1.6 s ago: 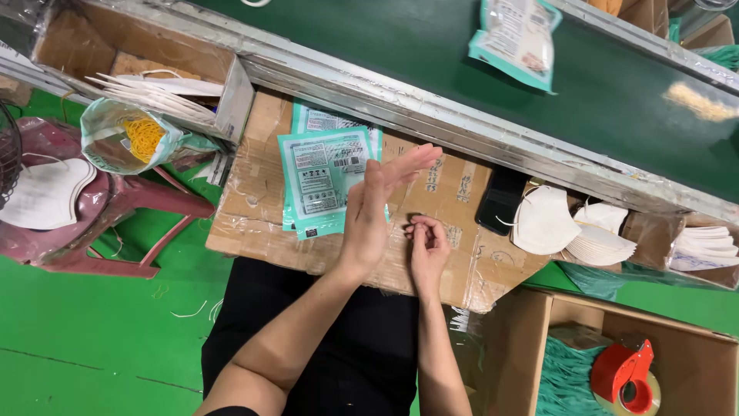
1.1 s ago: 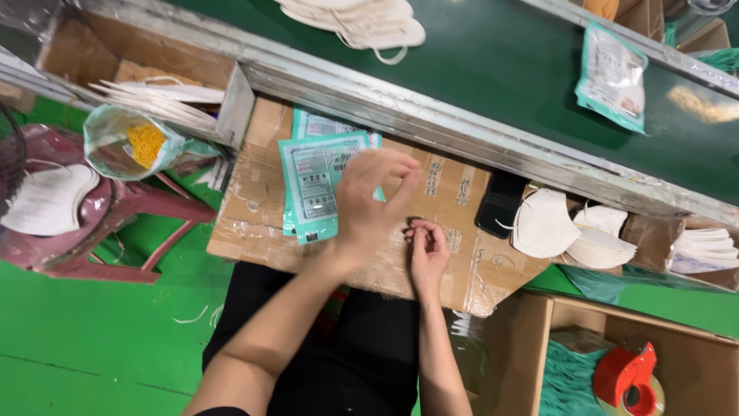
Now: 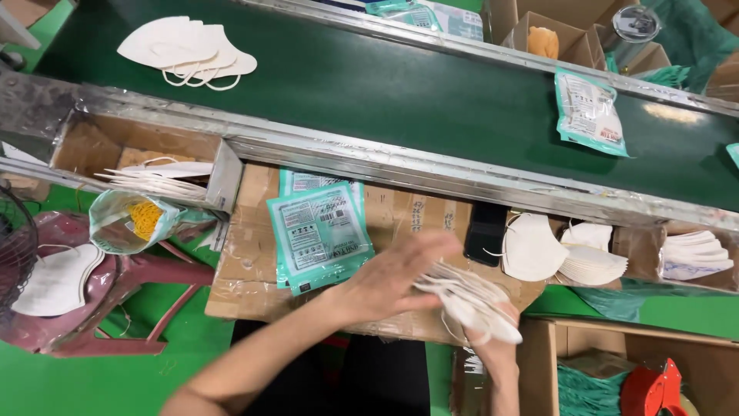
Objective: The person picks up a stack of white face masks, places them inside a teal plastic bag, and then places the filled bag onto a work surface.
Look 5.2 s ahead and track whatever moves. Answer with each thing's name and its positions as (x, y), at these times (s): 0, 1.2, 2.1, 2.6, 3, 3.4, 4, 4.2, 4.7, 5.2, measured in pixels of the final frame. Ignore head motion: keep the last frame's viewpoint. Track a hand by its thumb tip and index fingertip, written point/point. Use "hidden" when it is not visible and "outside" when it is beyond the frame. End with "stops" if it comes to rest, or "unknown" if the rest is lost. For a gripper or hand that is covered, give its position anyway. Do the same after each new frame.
stack of white face masks: (471, 300) (450, 266) (422, 257) (364, 261) (377, 255) (373, 253) (397, 247) (395, 268) (391, 318) (384, 320)
left hand: (435, 301)/(459, 252) (351, 265)/(352, 259) (333, 259)/(335, 247) (346, 260)/(346, 249) (367, 262)/(370, 253) (362, 268)/(357, 250) (392, 302)/(402, 276) (395, 288)/(397, 268) (362, 283)/(361, 277) (382, 301)/(383, 297)
right hand: (460, 305)/(460, 284) (480, 278)/(470, 272) (449, 265)/(446, 253) (380, 257)/(387, 243) (385, 255)/(391, 244) (389, 256)/(407, 242) (415, 275)/(421, 265) (401, 296)/(411, 282) (440, 280)/(436, 277) (396, 302)/(400, 300)

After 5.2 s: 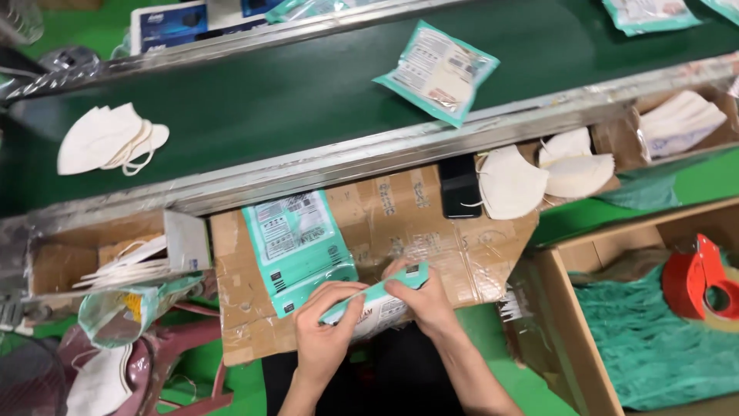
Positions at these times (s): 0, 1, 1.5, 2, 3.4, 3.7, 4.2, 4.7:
stack of white face masks: (375, 312) (99, 141) (99, 141) (99, 141) (99, 141) (99, 141) (99, 141) (224, 98)
left hand: (360, 297)/(359, 294) (417, 307)/(415, 294) (415, 304)/(412, 296) (415, 304)/(411, 298) (413, 305)/(409, 298) (410, 305)/(407, 297) (331, 247)/(343, 223) (265, 101)/(263, 79)
right hand: (387, 288)/(391, 284) (395, 245)/(390, 240) (396, 248)/(390, 244) (396, 248)/(391, 245) (394, 249)/(390, 245) (393, 248)/(388, 244) (396, 243)/(390, 241) (393, 242)/(388, 239)

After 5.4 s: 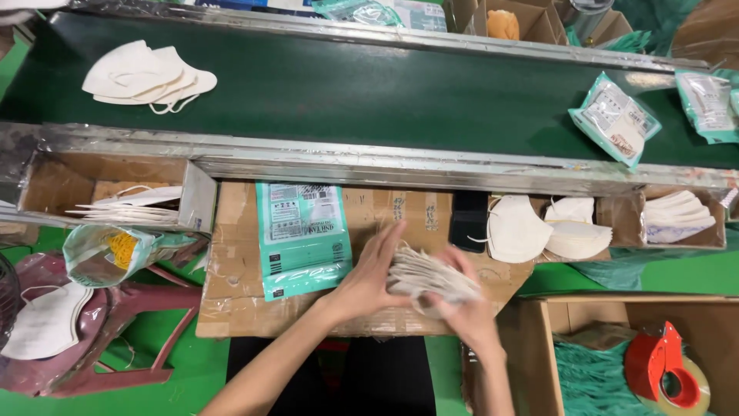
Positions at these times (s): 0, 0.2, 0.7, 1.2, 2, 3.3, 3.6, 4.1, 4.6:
stack of white face masks: (432, 277) (418, 277) (413, 276) (405, 262) (374, 255) (377, 217) (379, 249) (384, 307) (368, 313)
left hand: (418, 307)/(406, 222) (416, 302)/(402, 223) (408, 295)/(396, 241) (391, 275)/(376, 232) (361, 238)/(363, 226) (401, 310)/(401, 296) (364, 272)/(360, 246) (342, 276)/(339, 270) (353, 282)/(354, 274)
right hand: (427, 292)/(447, 248) (410, 294)/(447, 241) (402, 290)/(452, 237) (417, 274)/(424, 251) (378, 250)/(380, 231) (407, 246)/(404, 237) (383, 287)/(390, 270) (433, 261)/(432, 255) (405, 279)/(407, 275)

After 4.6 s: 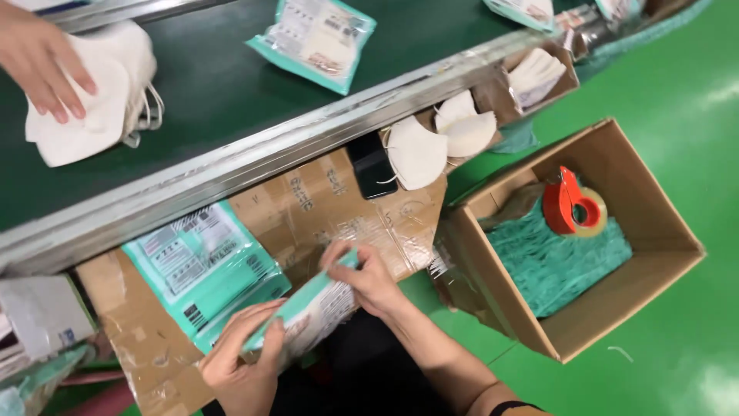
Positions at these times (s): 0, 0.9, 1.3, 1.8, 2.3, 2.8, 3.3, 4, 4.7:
stack of white face masks: (314, 314) (43, 259) outside outside outside outside outside outside (12, 107)
left hand: (272, 315)/(270, 306) (345, 297)/(343, 281) (338, 299)/(335, 296) (342, 309)/(338, 310) (345, 312)/(341, 309) (342, 303)/(338, 303) (341, 300)/(337, 300) (345, 310)/(339, 301) (89, 110)/(81, 96)
right hand: (328, 274)/(328, 269) (352, 211)/(347, 209) (318, 256)/(313, 255) (321, 259)/(315, 258) (324, 258)/(318, 258) (319, 257)/(313, 255) (317, 256)/(311, 254) (324, 255)/(318, 255) (312, 252)/(305, 253)

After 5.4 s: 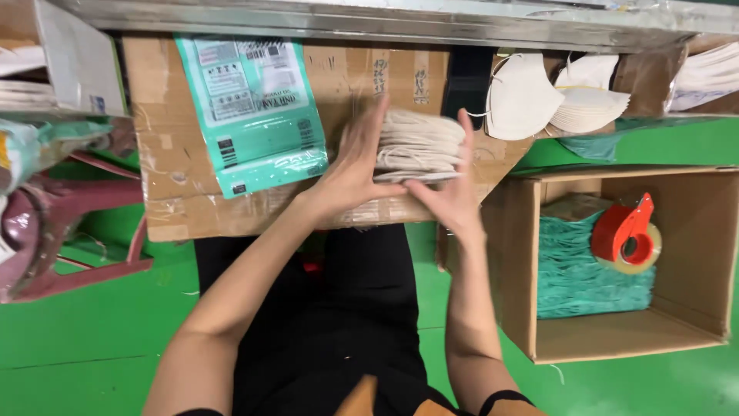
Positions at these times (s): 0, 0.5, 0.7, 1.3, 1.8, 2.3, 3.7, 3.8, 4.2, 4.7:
stack of white face masks: (420, 147) (420, 168) (420, 151) (313, 127) (338, 158) (329, 176) (337, 115) (338, 124) (351, 165) (371, 225)
left hand: (406, 195)/(382, 97) (400, 186)/(395, 120) (400, 174)/(385, 118) (285, 112)/(283, 100) (291, 143)/(292, 127) (312, 171)/(308, 147) (376, 204)/(376, 190) (389, 250)/(389, 227) (333, 195)/(333, 180) (325, 199)/(325, 187)
right hand: (405, 182)/(460, 113) (396, 184)/(454, 124) (432, 168)/(438, 150) (328, 118)/(327, 102) (342, 135)/(354, 118) (337, 166)/(354, 138) (377, 170)/(370, 170) (384, 171)/(380, 166) (382, 202)/(396, 181) (428, 177)/(428, 176)

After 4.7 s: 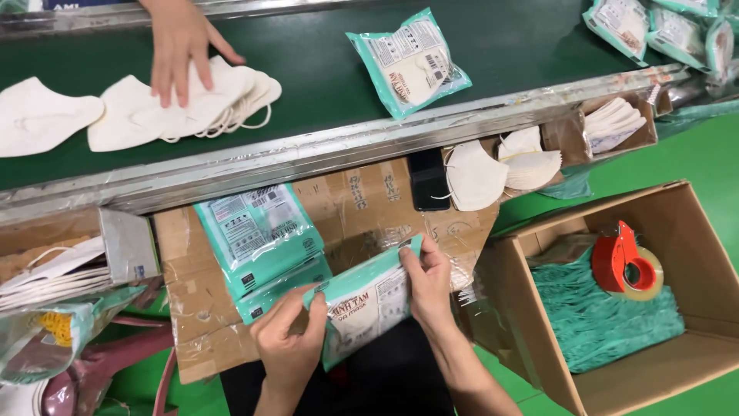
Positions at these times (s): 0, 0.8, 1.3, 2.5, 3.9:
stack of white face masks: (367, 306) (373, 312) (424, 242) hidden hidden
left hand: (320, 293)/(317, 284) (355, 306)/(356, 297) (349, 285)/(345, 253) (370, 296)/(376, 290) (367, 298)/(374, 291)
right hand: (400, 251)/(400, 250) (376, 303)/(375, 293) (453, 253)/(466, 223) (472, 178)/(470, 150) (464, 159)/(482, 132)

